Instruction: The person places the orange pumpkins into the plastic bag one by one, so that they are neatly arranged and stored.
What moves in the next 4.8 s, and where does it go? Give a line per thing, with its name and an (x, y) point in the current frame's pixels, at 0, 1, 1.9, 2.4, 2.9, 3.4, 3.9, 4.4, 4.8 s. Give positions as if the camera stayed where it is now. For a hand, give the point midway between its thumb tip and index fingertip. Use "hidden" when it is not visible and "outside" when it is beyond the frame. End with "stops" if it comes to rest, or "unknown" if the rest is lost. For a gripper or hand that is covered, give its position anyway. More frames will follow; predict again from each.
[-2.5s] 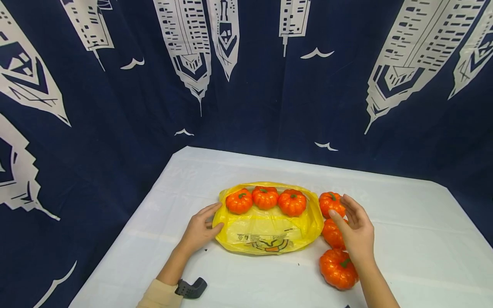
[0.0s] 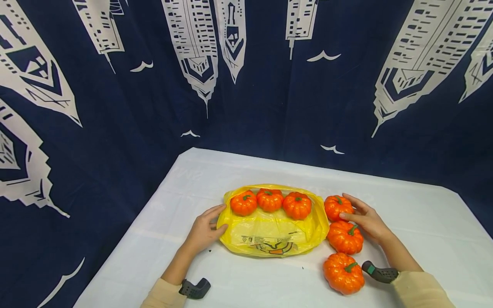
orange pumpkin: (338, 209) (344, 203) (332, 205) (315, 210) (296, 211) (275, 217) (257, 225) (250, 228) (247, 228)
right hand: (347, 203) (353, 197) (342, 200) (325, 204) (305, 206) (283, 210) (264, 218) (256, 220) (253, 222)

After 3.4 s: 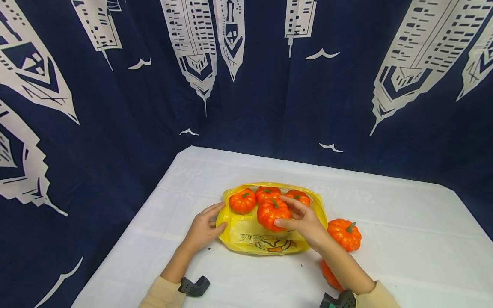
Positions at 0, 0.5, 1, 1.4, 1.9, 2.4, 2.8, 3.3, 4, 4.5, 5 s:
orange pumpkin: (273, 215) (256, 223) (248, 226) (246, 226) stops
right hand: (282, 208) (263, 216) (255, 219) (252, 220) (249, 222) (251, 220) (254, 220) (264, 218) (288, 217) (305, 219) (325, 222)

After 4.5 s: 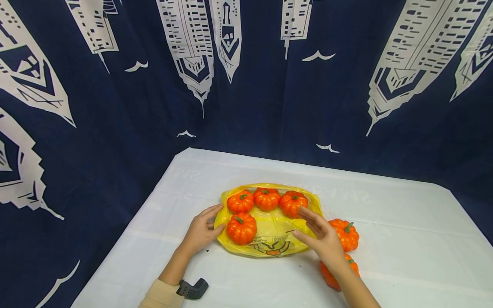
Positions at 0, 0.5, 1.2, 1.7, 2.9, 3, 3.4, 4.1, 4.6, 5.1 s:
orange pumpkin: (344, 235) (344, 235) (344, 235) (344, 235) (341, 235) (341, 235) (341, 235) (342, 234) (341, 228) (332, 223)
right hand: (303, 219) (323, 222) (359, 225) (370, 223) (351, 230) (351, 230) (351, 230) (352, 228) (352, 224) (344, 220)

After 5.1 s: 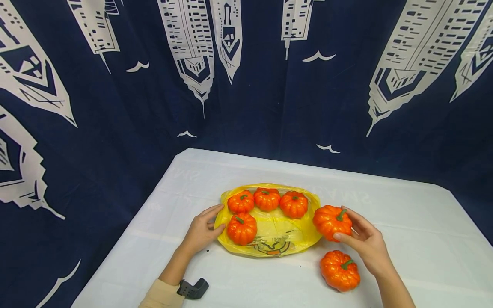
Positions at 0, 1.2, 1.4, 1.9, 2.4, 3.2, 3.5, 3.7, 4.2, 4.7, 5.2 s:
orange pumpkin: (332, 223) (289, 217) (284, 219) (277, 221) (272, 223) (269, 225) stops
right hand: (344, 220) (299, 214) (293, 215) (285, 216) (279, 219) (277, 221) (278, 221) (279, 220) (284, 220) (295, 221) (312, 224)

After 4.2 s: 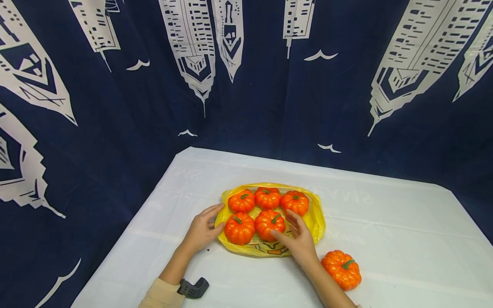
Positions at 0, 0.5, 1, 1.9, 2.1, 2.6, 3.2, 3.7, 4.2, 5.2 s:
orange pumpkin: (341, 270) (341, 270) (341, 270) (341, 270) (341, 270) (341, 270) (341, 270) (342, 270) (341, 269) (334, 253)
right hand: (284, 220) (296, 221) (313, 224) (359, 239) (364, 244) (364, 251) (347, 259) (342, 263) (342, 262) (336, 246)

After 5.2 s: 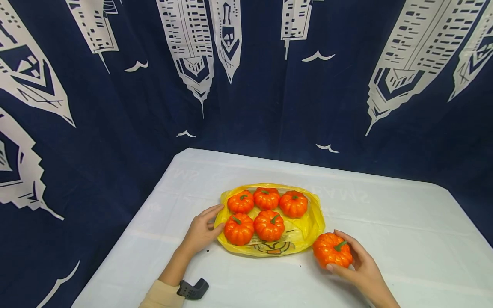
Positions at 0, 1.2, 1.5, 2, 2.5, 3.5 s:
orange pumpkin: (333, 252) (307, 228) (304, 226) (301, 223) (300, 223) hidden
right hand: (335, 246) (311, 224) (307, 219) stops

